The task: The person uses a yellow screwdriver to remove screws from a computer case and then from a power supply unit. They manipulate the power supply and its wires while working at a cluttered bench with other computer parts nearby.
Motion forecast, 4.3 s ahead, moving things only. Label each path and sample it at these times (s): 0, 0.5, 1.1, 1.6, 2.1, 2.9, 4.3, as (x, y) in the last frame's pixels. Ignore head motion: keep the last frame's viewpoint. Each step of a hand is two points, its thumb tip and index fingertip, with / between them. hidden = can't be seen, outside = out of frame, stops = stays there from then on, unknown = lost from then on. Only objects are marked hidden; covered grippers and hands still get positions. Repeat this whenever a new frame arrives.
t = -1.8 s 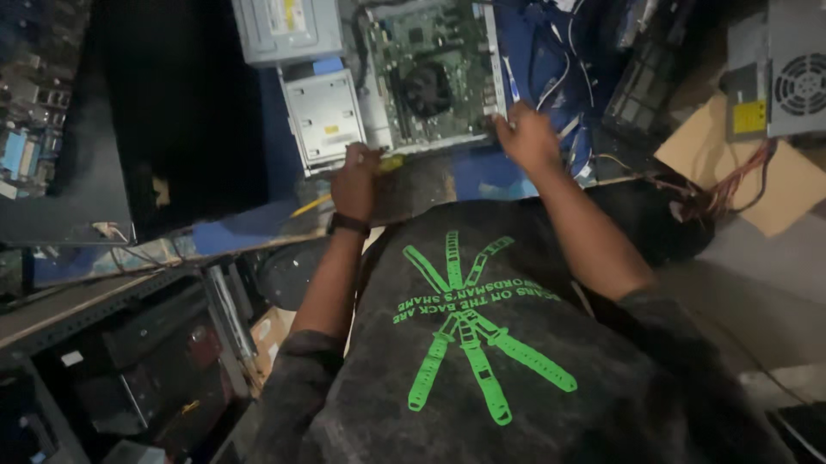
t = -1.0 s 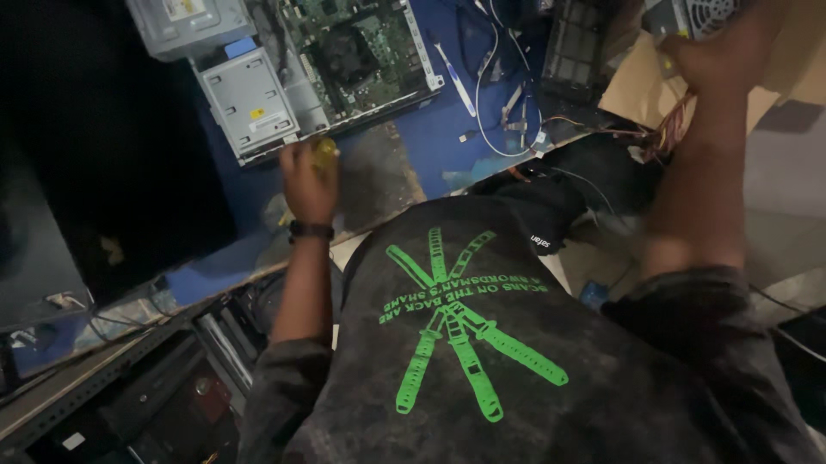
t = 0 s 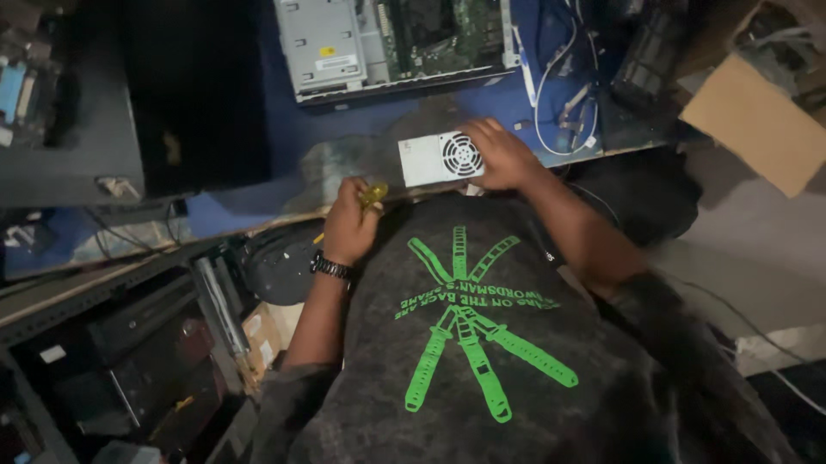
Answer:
yellow screwdriver: (369, 198) (361, 187) (501, 123) (515, 115) (518, 113) (512, 112) (491, 125)
grey power supply unit with wires: (443, 157) (428, 152) (424, 151) (424, 151) (424, 151) (424, 151) (431, 154)
left hand: (377, 202)/(365, 186) (374, 195)/(365, 169) (490, 140)/(493, 106) (502, 133)/(511, 98) (506, 132)/(514, 97) (500, 131)/(507, 95) (454, 156)/(454, 117)
right hand: (465, 179)/(457, 123) (444, 169)/(442, 109) (491, 138)/(505, 89) (512, 130)/(525, 86) (512, 126)/(526, 86) (508, 126)/(520, 85) (505, 116)/(524, 132)

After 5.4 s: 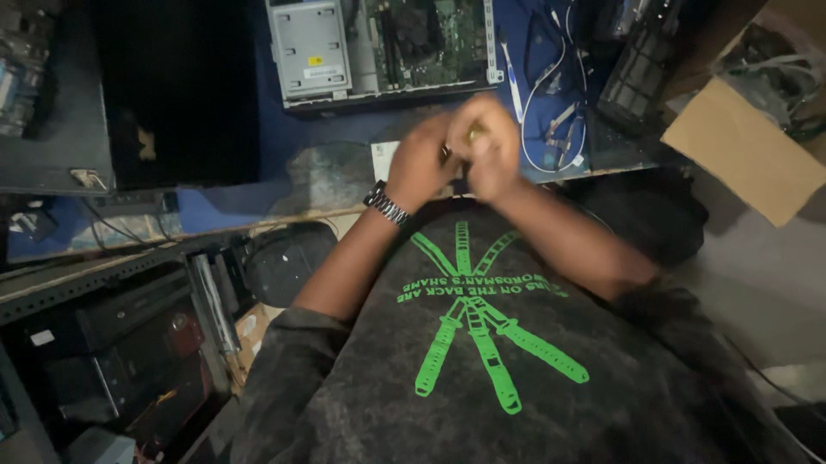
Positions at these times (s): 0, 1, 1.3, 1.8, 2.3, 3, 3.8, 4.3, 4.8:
yellow screwdriver: (474, 134) (482, 132) (482, 135) (470, 131) (425, 145) (342, 194) (370, 179) (395, 180) (377, 165)
left hand: (462, 148)/(462, 126) (458, 151)/(467, 132) (456, 151)/(465, 130) (451, 148)/(457, 128) (447, 148)/(437, 137) (388, 173)/(372, 167) (330, 187)/(328, 182) (353, 187)/(351, 184) (362, 188)/(363, 175)
right hand: (470, 125)/(465, 126) (487, 97)/(466, 126) (471, 137)/(467, 135) (491, 120)/(458, 128) (456, 158)/(452, 133) (447, 146)/(449, 140) (147, 100)/(156, 80) (200, 113)/(198, 98) (384, 192)/(364, 146)

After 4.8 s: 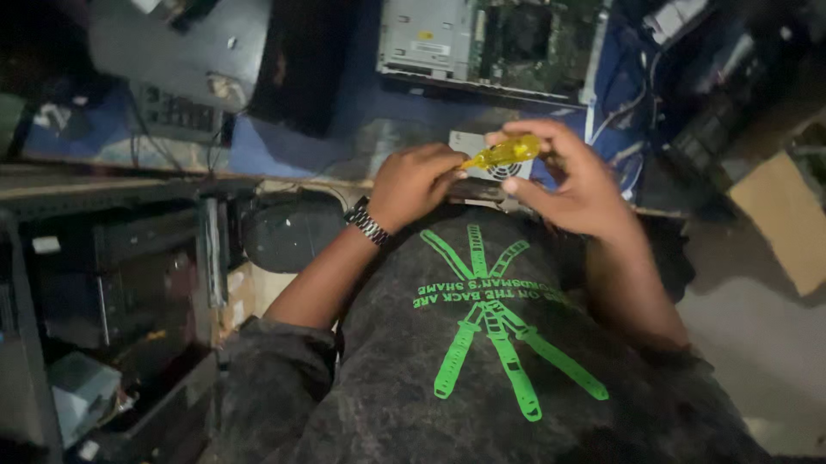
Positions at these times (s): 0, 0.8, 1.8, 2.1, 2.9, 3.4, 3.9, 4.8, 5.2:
yellow screwdriver: (497, 156) (541, 182) (530, 190) (520, 196) (494, 199) (498, 216) (508, 221) (492, 208) (500, 196)
left hand: (460, 174)/(464, 161) (509, 189)/(512, 178) (504, 192)/(504, 178) (493, 193)/(494, 178) (467, 200)/(488, 178) (483, 205)/(492, 195) (481, 202)/(490, 193) (479, 201)/(488, 187) (479, 194)/(483, 180)
right hand: (512, 184)/(508, 135) (542, 194)/(550, 167) (531, 200)/(533, 167) (543, 200)/(515, 187) (513, 209)/(528, 231) (512, 208)/(503, 220) (508, 201)/(504, 212) (498, 203)/(491, 206) (513, 201)/(510, 189)

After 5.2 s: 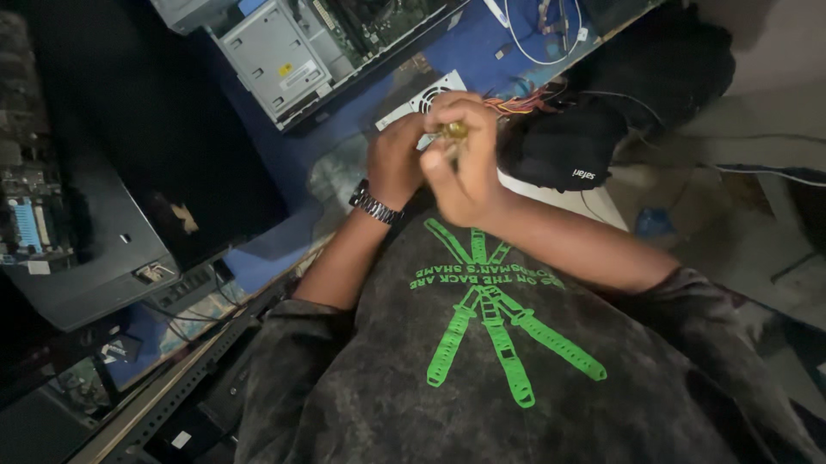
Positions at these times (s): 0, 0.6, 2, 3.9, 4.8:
yellow screwdriver: (453, 131) (458, 142) (404, 143) (311, 343) (478, 113)
left hand: (442, 140)/(434, 126) (439, 144)/(438, 122) (447, 138)/(430, 136) (317, 282)/(310, 285) (469, 133)/(469, 102)
right hand: (449, 138)/(447, 123) (423, 141)/(442, 135) (440, 147)/(438, 133) (156, 159)/(164, 146) (467, 134)/(463, 97)

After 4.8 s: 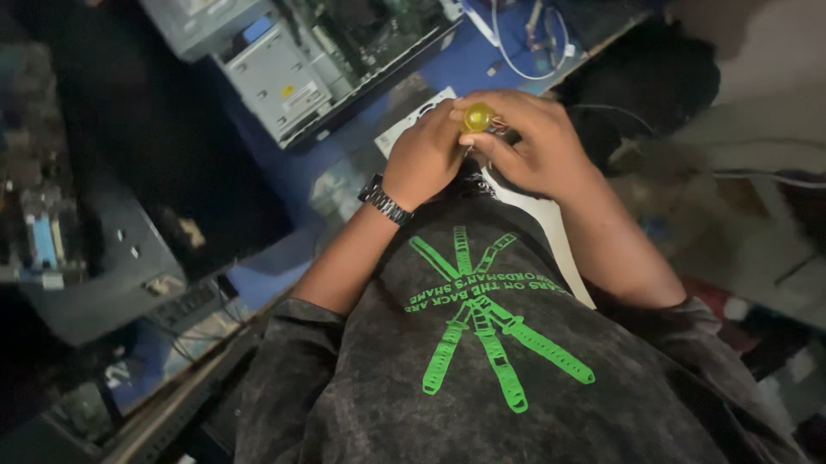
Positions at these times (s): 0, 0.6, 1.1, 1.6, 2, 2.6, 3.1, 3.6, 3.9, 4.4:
yellow screwdriver: (476, 120) (493, 107) (492, 107) (491, 109) (491, 108) (489, 110) (493, 107) (489, 123) (481, 124) (483, 108)
left hand: (468, 141)/(467, 112) (476, 130)/(483, 103) (478, 130)/(484, 102) (478, 130)/(484, 102) (477, 131)/(485, 99) (475, 132)/(482, 103) (478, 130)/(485, 101) (472, 141)/(473, 118) (439, 159)/(439, 121) (454, 155)/(442, 114)
right hand: (466, 139)/(461, 104) (489, 120)/(487, 87) (490, 120)/(488, 85) (491, 122)/(487, 88) (489, 124)/(485, 87) (488, 124)/(482, 88) (488, 121)/(485, 83) (489, 115)/(479, 113) (496, 100)/(483, 113) (495, 80)/(517, 105)

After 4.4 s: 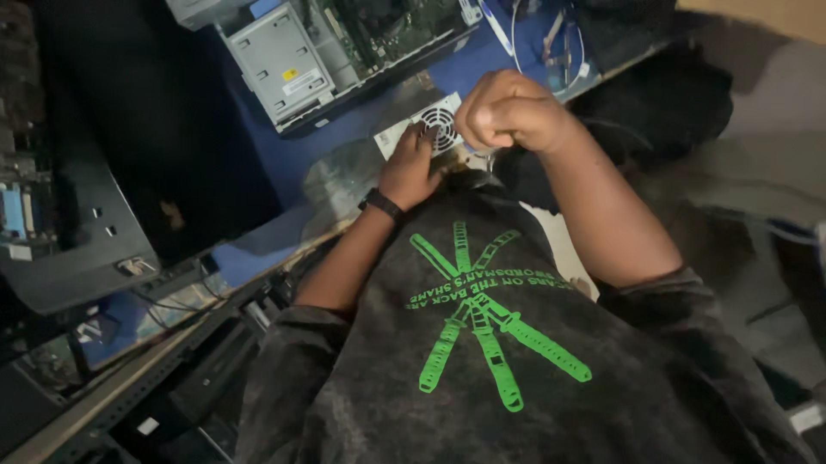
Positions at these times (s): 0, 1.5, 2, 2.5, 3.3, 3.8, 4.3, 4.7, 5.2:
yellow screwdriver: (475, 139) (499, 124) (497, 114) (506, 116) (491, 135) (435, 174) (426, 208) (385, 248) (335, 270)
left hand: (449, 165)/(442, 122) (489, 136)/(483, 125) (488, 136)/(486, 116) (484, 136)/(485, 114) (477, 146)/(482, 133) (468, 152)/(460, 151) (461, 169)/(448, 172) (422, 199)/(409, 205) (370, 226)/(359, 230)
right hand: (489, 115)/(510, 138) (522, 115)/(500, 134) (515, 116)/(500, 123) (506, 133)/(498, 116) (543, 84)/(506, 93) (474, 145)/(467, 128) (471, 132)/(468, 128) (471, 128)/(466, 124) (348, 120)/(345, 112)

